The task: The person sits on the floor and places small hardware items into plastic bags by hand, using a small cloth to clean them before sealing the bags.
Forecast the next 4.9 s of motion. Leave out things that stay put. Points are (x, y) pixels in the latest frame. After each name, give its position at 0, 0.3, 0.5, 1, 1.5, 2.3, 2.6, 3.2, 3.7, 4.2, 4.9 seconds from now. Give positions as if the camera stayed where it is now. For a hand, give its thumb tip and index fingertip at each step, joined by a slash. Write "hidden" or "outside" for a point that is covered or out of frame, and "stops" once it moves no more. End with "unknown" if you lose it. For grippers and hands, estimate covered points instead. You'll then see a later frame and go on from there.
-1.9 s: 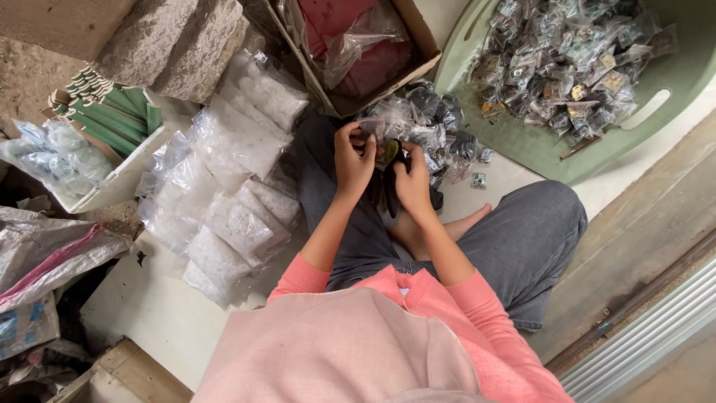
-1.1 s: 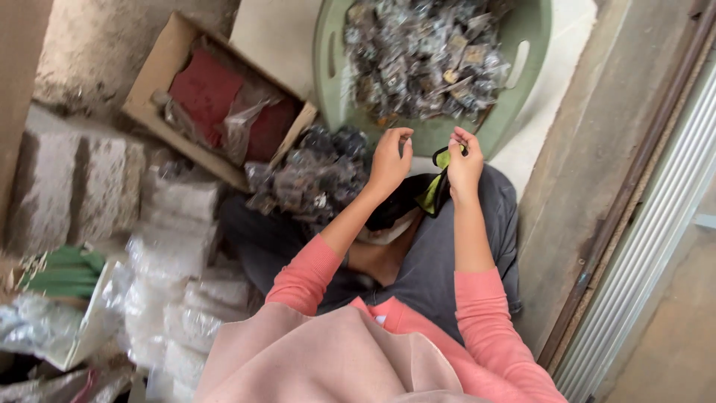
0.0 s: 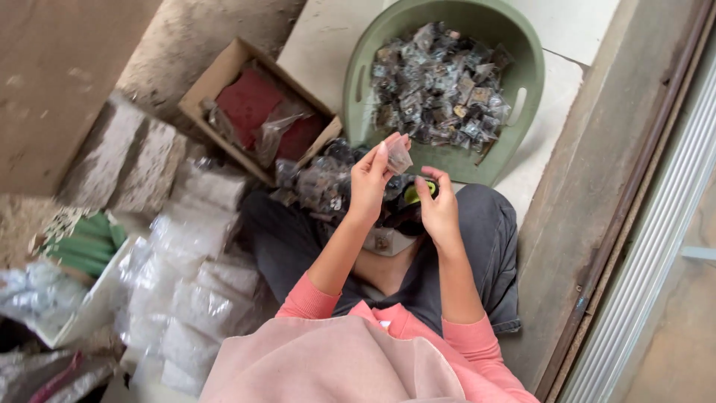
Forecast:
green and black cloth: (414, 199) (381, 226) (377, 231) (315, 274) (316, 268) (338, 270) (378, 212) (322, 291) (318, 313) (329, 301) (313, 300)
small clear hardware bag: (398, 156) (335, 190) (315, 215) hidden hidden (293, 259) (301, 269) (283, 278) hidden hidden hidden
left hand: (384, 147)/(397, 134) (310, 187)/(330, 161) (284, 218)/(307, 185) (277, 281)/(299, 239) (273, 277)/(301, 234) (262, 266)/(296, 227) (272, 249)/(295, 245) (257, 280)/(290, 255) (251, 297)/(291, 202) (257, 317)/(280, 216) (252, 317)/(289, 216)
right hand: (417, 177)/(423, 169) (417, 209)/(399, 180) (410, 279)/(428, 215) (317, 327)/(323, 249) (321, 311)/(316, 256) (372, 282)/(369, 216) (396, 236)/(421, 219) (332, 291)/(326, 277) (331, 308)/(313, 283) (352, 301)/(332, 276) (336, 334)/(314, 291)

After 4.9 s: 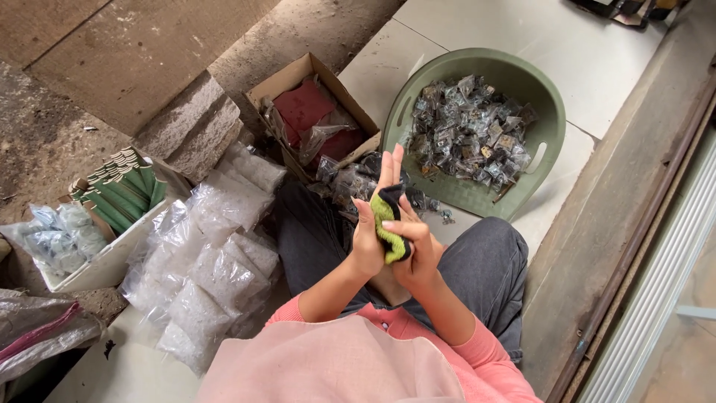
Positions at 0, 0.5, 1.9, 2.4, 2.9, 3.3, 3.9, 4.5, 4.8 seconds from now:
green and black cloth: (389, 224) (406, 222) (426, 197) (429, 193) (423, 191) (426, 194) (373, 201) (361, 198) (386, 210)
small clear hardware bag: hidden hidden (411, 158) (410, 169) (412, 179) (416, 184) (370, 179) (345, 182) (358, 173)
left hand: (358, 204)/(388, 151) (363, 171)/(409, 131) (415, 173)/(407, 122) (392, 158)/(402, 160) (418, 171)/(417, 173) (416, 175)/(415, 176) (361, 171)/(365, 174) (339, 181)/(318, 165) (376, 192)/(370, 176)
right hand: (407, 249)/(386, 223) (419, 211)/(406, 194) (446, 174)/(448, 176) (453, 176)/(454, 181) (429, 173)/(449, 160) (438, 195)/(457, 188) (371, 196)/(370, 202) (356, 191)/(361, 192) (386, 210)/(386, 208)

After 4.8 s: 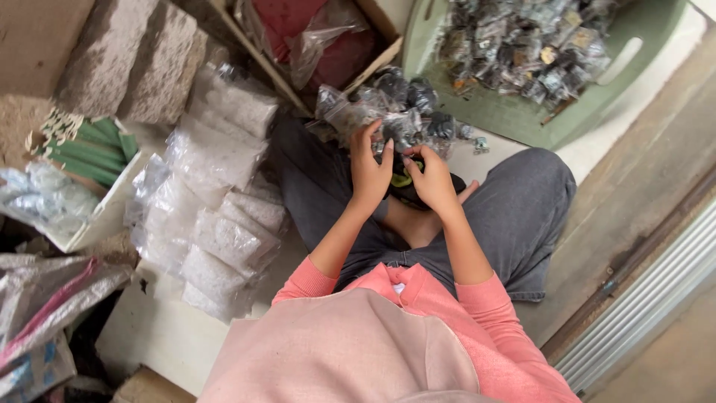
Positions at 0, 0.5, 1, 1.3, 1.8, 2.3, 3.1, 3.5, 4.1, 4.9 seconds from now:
green and black cloth: (405, 186) (491, 173) (491, 173) (491, 173) (491, 173) (491, 173) (486, 182) (548, 235) (541, 239) (490, 276)
small clear hardware bag: hidden hidden (578, 68) (559, 81) (515, 144) (531, 128) (430, 151) (467, 182) (482, 260) hidden
small clear hardware packet: hidden hidden hidden hidden hidden (573, 104) (547, 120) stops
left hand: (390, 140)/(381, 118) (521, 114)/(525, 102) (559, 84)/(566, 63) (527, 94)/(533, 81) (507, 137)/(502, 138) (528, 121)/(524, 121) (430, 162)/(426, 135) (447, 187)/(468, 152) (466, 248)/(467, 239) (492, 284)/(485, 290)
right hand: (406, 159)/(405, 153) (536, 135)/(538, 128) (578, 66)/(588, 64) (578, 78)/(582, 81) (516, 147)/(519, 138) (534, 137)/(546, 117) (508, 176)/(493, 161) (620, 218)/(647, 190) (582, 231)/(581, 199) (492, 282)/(529, 281)

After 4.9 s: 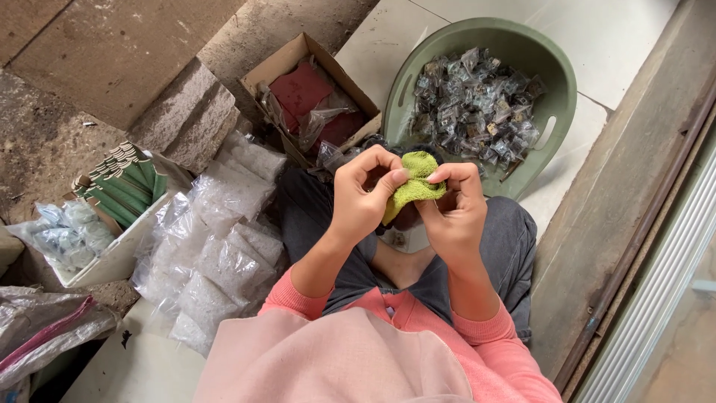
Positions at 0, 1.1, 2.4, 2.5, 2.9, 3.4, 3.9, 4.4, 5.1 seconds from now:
green and black cloth: (414, 186) (427, 181) (414, 204) (418, 205) (415, 200) (394, 214) (411, 192) (428, 195) (432, 190)
small clear hardware bag: hidden hidden (397, 193) (390, 184) (364, 148) hidden hidden hidden (414, 153)
left hand: (408, 168)/(406, 176) (422, 180)/(430, 165) (404, 197)/(421, 151) (404, 178)/(426, 141) (351, 156)/(345, 111) (364, 168)/(376, 125) (384, 173)/(397, 129) (408, 156)/(428, 110) (395, 154)/(409, 105)
right hand: (415, 188)/(437, 185) (426, 174)/(451, 182) (434, 177)/(436, 180) (434, 174)/(440, 177) (430, 216)/(441, 186) (397, 226)/(393, 187) (425, 207)/(414, 168) (440, 211)/(425, 180) (443, 204)/(433, 182)

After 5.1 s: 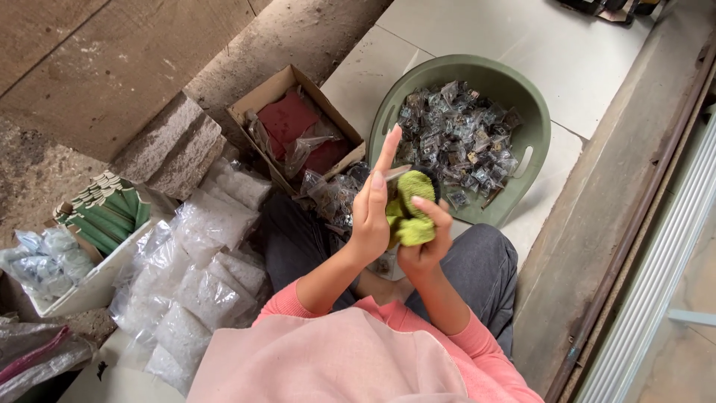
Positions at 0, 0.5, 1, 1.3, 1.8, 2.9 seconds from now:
green and black cloth: (412, 208) (395, 218) (403, 221) (401, 214) (366, 237) (388, 241)
small clear hardware bag: (394, 174) hidden hidden hidden (350, 180) (382, 205)
left hand: (376, 174)/(389, 130) (367, 175)/(382, 137) (373, 186)/(396, 146) (371, 190)/(394, 152) (327, 177)/(341, 134) (358, 200)/(400, 173)
right hand: (423, 222)/(413, 201) (415, 218)/(396, 197) (424, 228)/(409, 213) (420, 211)/(407, 197) (372, 241)/(357, 217) (394, 213)/(405, 206)

